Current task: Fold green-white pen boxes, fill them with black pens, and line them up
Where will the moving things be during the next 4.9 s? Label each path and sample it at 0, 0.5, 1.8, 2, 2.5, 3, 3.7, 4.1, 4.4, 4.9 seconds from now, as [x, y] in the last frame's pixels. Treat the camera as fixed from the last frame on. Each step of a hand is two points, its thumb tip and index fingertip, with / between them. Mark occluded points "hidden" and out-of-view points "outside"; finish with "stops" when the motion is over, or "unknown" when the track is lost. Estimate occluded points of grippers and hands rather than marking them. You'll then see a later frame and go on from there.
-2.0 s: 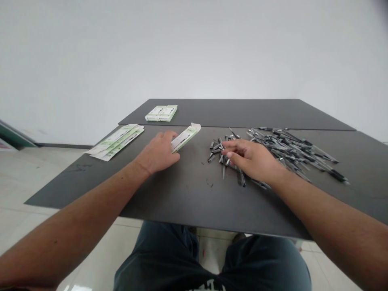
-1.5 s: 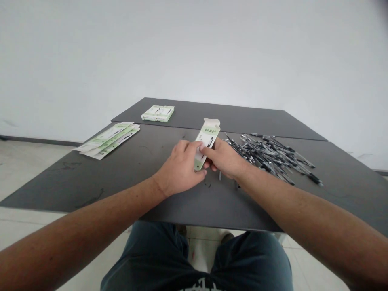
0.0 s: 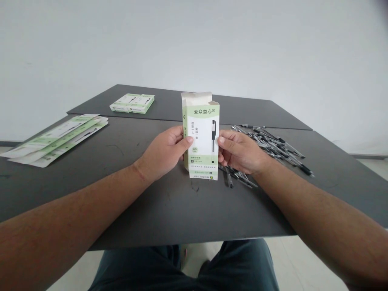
green-white pen box: [202, 137] [201, 142] [202, 116] [202, 114] [206, 113] [201, 129] [204, 159] [200, 168] [199, 175] [197, 182]
left hand: [200, 138]/[200, 134] [199, 136]/[202, 144] [200, 148]/[201, 139] [199, 145]/[199, 137] [201, 148]/[200, 139] [203, 148]/[201, 140] [206, 158]/[207, 157] [206, 149]/[203, 150] [207, 153]/[203, 158] [206, 146]/[204, 154]
right hand: [216, 138]/[211, 147] [204, 147]/[205, 150] [206, 147]/[201, 146] [206, 150]/[199, 142] [205, 149]/[197, 140] [203, 151]/[197, 145] [208, 137]/[206, 138] [204, 145]/[203, 149] [204, 142]/[204, 152] [203, 148]/[205, 155]

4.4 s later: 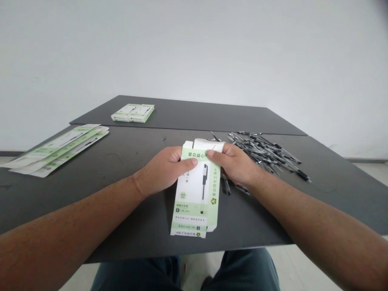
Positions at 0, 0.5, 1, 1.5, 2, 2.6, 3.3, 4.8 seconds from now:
green-white pen box: [197, 186] [195, 193] [193, 201] [199, 175] [194, 151] [196, 141] [182, 149] [181, 146]
left hand: [204, 164]/[200, 168] [203, 157]/[202, 165] [200, 160]/[193, 168] [202, 160]/[201, 165] [191, 140]/[191, 144] [193, 141]/[201, 145] [189, 141]/[194, 142] [198, 152]/[201, 144]
right hand: [201, 153]/[202, 163] [200, 159]/[202, 165] [197, 169]/[202, 171] [207, 145]/[205, 147] [193, 177]/[195, 176] [200, 170]/[198, 168] [202, 171]/[191, 175] [200, 176]/[194, 166]

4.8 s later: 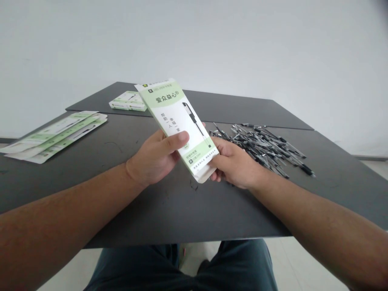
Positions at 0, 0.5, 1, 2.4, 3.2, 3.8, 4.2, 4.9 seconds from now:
green-white pen box: [179, 129] [174, 129] [178, 133] [172, 128] [174, 131] [173, 130] [172, 130] [170, 127]
left hand: [197, 132]/[201, 128] [177, 116]/[192, 120] [183, 121]/[194, 125] [177, 116]/[188, 122] [180, 113]/[192, 122] [181, 115]/[186, 119] [182, 113]/[185, 116] [184, 112]/[188, 118]
right hand: [199, 163]/[194, 153] [198, 170]/[199, 166] [194, 166]/[205, 168] [195, 180]/[185, 172] [199, 170]/[188, 165] [201, 161]/[192, 159] [200, 159]/[196, 161] [198, 163]/[195, 162]

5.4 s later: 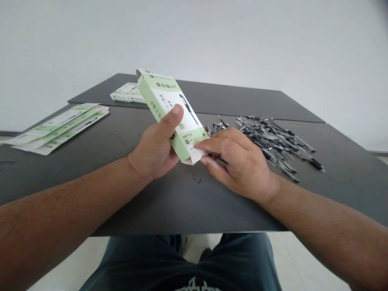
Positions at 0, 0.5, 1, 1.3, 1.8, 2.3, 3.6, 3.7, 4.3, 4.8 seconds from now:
green-white pen box: [173, 116] [173, 116] [177, 120] [177, 121] [177, 121] [178, 121] [182, 125] stops
left hand: [192, 103]/[193, 109] [188, 103]/[193, 107] [189, 106]/[192, 110] [181, 103]/[189, 107] [180, 99]/[188, 106] [180, 100]/[191, 107] [198, 113]/[200, 117] [194, 112]/[200, 118] [191, 109]/[207, 115] [191, 107]/[203, 118]
right hand: [204, 157]/[196, 149] [203, 159]/[193, 153] [201, 159]/[197, 149] [205, 153]/[207, 149] [209, 151]/[207, 151] [208, 152]/[210, 149] [193, 167]/[197, 150] [193, 168]/[195, 150] [197, 170]/[192, 151] [198, 167]/[194, 147]

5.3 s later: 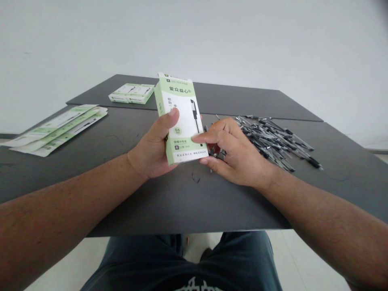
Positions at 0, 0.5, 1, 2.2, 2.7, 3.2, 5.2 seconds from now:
green-white pen box: [181, 120] [182, 121] [184, 123] [198, 124] [204, 105] [204, 106] hidden
left hand: [190, 110]/[198, 112] [191, 107]/[201, 119] [188, 106]/[201, 115] [200, 126]/[198, 124] [202, 130]/[196, 130] [199, 128]/[192, 130] [178, 126]/[176, 131]
right hand: [201, 159]/[192, 142] [199, 163]/[194, 143] [199, 163]/[193, 141] [200, 141]/[206, 111] [205, 135]/[217, 106] [205, 139]/[213, 110] unknown

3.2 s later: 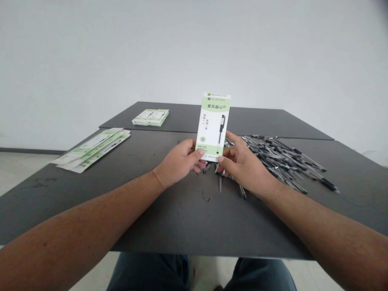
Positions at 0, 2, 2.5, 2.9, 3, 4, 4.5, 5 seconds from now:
green-white pen box: [213, 129] hidden [169, 118] stops
left hand: [210, 150]/[204, 150] [194, 149]/[191, 152] [193, 148]/[192, 151] [187, 143]/[189, 146] [186, 142]/[188, 145] unknown

